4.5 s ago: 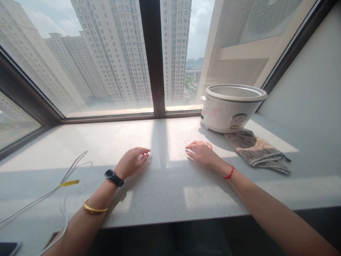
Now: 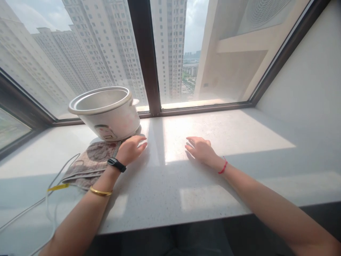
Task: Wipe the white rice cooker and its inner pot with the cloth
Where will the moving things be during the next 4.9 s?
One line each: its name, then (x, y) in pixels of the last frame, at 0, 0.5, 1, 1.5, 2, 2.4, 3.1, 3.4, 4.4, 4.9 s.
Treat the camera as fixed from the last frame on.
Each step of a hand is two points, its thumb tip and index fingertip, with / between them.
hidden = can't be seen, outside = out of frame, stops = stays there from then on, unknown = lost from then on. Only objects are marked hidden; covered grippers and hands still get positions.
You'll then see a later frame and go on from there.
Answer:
left hand: (147, 142)/(146, 139) (146, 146)/(146, 144) (149, 149)/(150, 148) (149, 149)/(149, 148) (150, 151)/(150, 149) (150, 151)/(150, 149) (151, 153)/(152, 150) stops
right hand: (187, 146)/(186, 140) (189, 143)/(186, 141) (190, 143)/(187, 142) (189, 144)/(187, 144) (189, 144)/(187, 144) (189, 145)/(187, 145) (192, 150)/(188, 142) (193, 151)/(189, 141) (192, 147)/(190, 148) (192, 147)/(190, 147)

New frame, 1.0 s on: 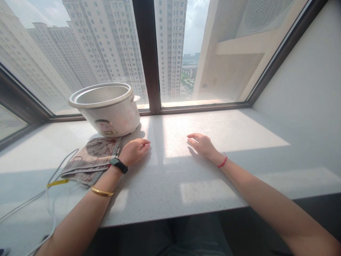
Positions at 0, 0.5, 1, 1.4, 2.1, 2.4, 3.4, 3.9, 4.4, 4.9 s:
right hand: (190, 139)/(187, 139) (189, 141)/(186, 141) (189, 141)/(186, 141) (189, 141)/(186, 142) (191, 147)/(188, 139) (192, 147)/(189, 138) (191, 144)/(190, 145) (191, 143)/(189, 144) (190, 145)/(187, 145) (190, 146)/(188, 145)

